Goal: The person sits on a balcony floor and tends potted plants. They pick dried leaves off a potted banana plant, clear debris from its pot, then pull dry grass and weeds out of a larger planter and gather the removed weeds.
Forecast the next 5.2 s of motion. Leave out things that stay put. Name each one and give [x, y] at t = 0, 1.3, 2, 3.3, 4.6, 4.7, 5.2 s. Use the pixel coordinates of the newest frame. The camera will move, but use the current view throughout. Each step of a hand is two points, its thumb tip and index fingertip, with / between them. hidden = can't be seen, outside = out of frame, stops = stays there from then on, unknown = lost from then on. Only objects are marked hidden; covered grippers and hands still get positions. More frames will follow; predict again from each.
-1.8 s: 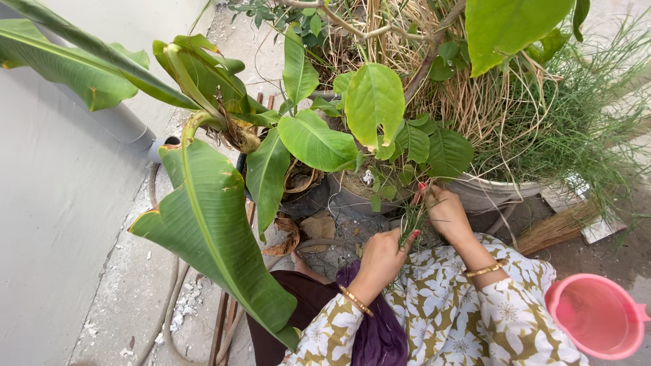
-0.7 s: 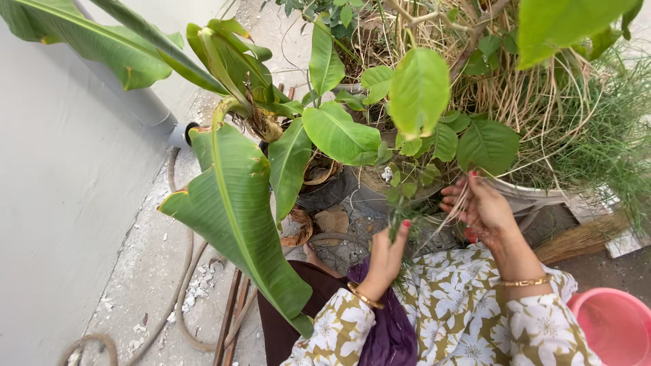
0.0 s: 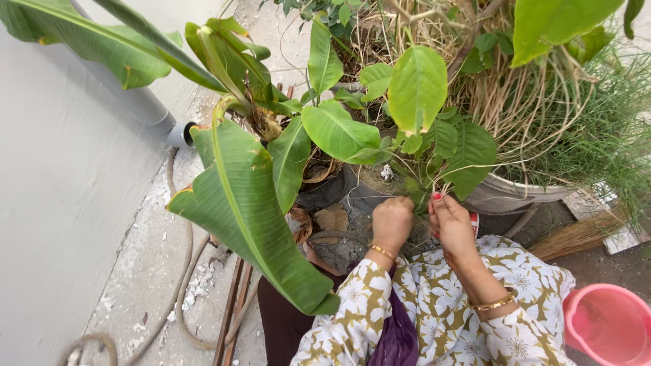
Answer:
bunch of green grass: [415, 226] [397, 224] hidden [447, 258] [355, 215] [340, 219] [291, 225]
left hand: [407, 209]/[409, 210] [390, 232]/[386, 223] [429, 231]/[430, 228] [425, 263]/[433, 259] [358, 223]/[364, 220] [344, 218]/[351, 213] [255, 206]/[281, 209]
right hand: [437, 195]/[431, 210] [463, 186]/[466, 181] [450, 204]/[461, 197] [440, 202]/[448, 199] [463, 192]/[467, 194] [463, 193]/[468, 195] [470, 203]/[473, 195]

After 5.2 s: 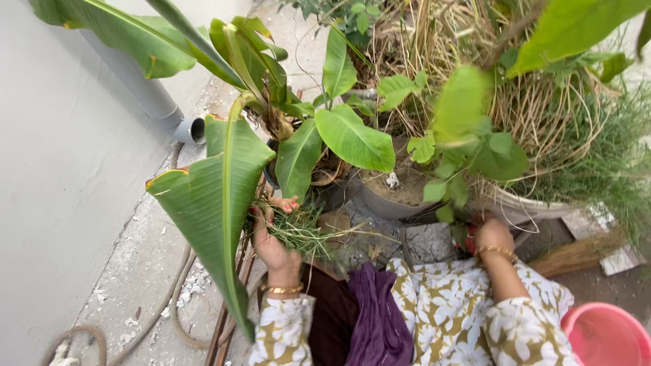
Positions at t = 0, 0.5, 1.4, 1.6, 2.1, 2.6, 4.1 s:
bunch of green grass: [297, 229] [349, 230] [373, 240] [384, 242] [360, 227] hidden [304, 227]
left hand: [262, 207]/[288, 212] [344, 209]/[352, 224] [387, 231]/[389, 230] [397, 240]/[401, 237] [372, 223]/[374, 222] [282, 211]/[286, 208] [478, 248]/[483, 230]
right hand: [472, 218]/[475, 211] [415, 252]/[428, 233] [421, 223]/[410, 213] [419, 227]/[406, 214] [425, 225]/[424, 216] [357, 251]/[375, 246] [512, 238]/[517, 227]

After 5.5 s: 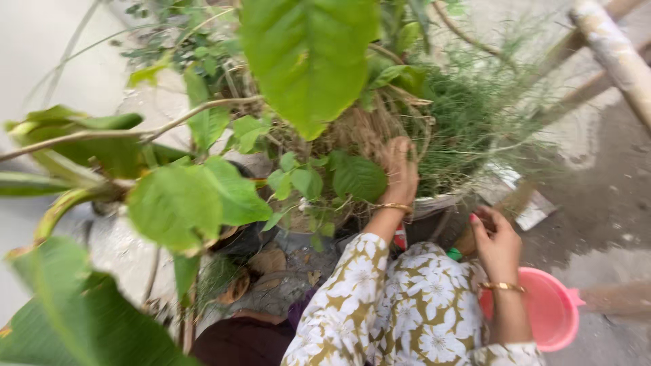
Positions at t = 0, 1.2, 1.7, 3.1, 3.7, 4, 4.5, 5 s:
long thin grass stem: hidden [468, 215] [460, 226] [403, 238] [431, 224] [448, 204] [437, 221] hidden
left hand: [407, 147]/[408, 138] [418, 188]/[415, 166] [443, 254]/[442, 232] [357, 271]/[358, 259] [422, 234]/[421, 233] [431, 242]/[438, 239] [382, 243]/[387, 237] [235, 244]/[242, 236]
right hand: [472, 214]/[477, 204] [493, 215]/[478, 211] [485, 221]/[466, 211] [431, 237]/[424, 228] [444, 234]/[435, 220] [455, 212]/[444, 201] [462, 213]/[471, 203] [371, 202]/[372, 197]

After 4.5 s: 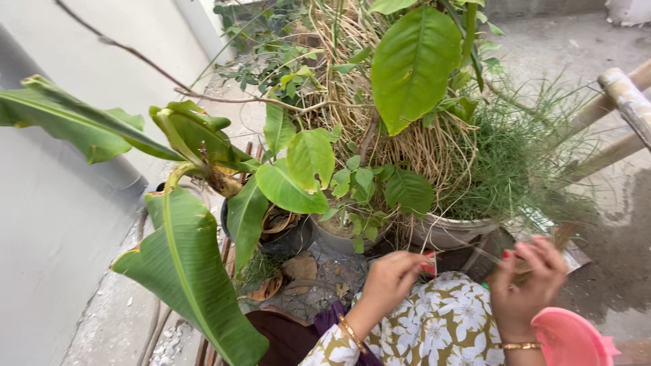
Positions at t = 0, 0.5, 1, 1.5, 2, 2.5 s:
left hand: [421, 265]/[427, 261] [283, 246]/[289, 241] [420, 270]/[425, 264] [455, 220]/[457, 216] [375, 227]/[384, 227] [391, 223]/[402, 217]
right hand: [502, 247]/[513, 239] [409, 231]/[410, 228] [392, 268]/[394, 261] [447, 253]/[453, 232] [384, 246]/[412, 203] [403, 222]/[392, 227]

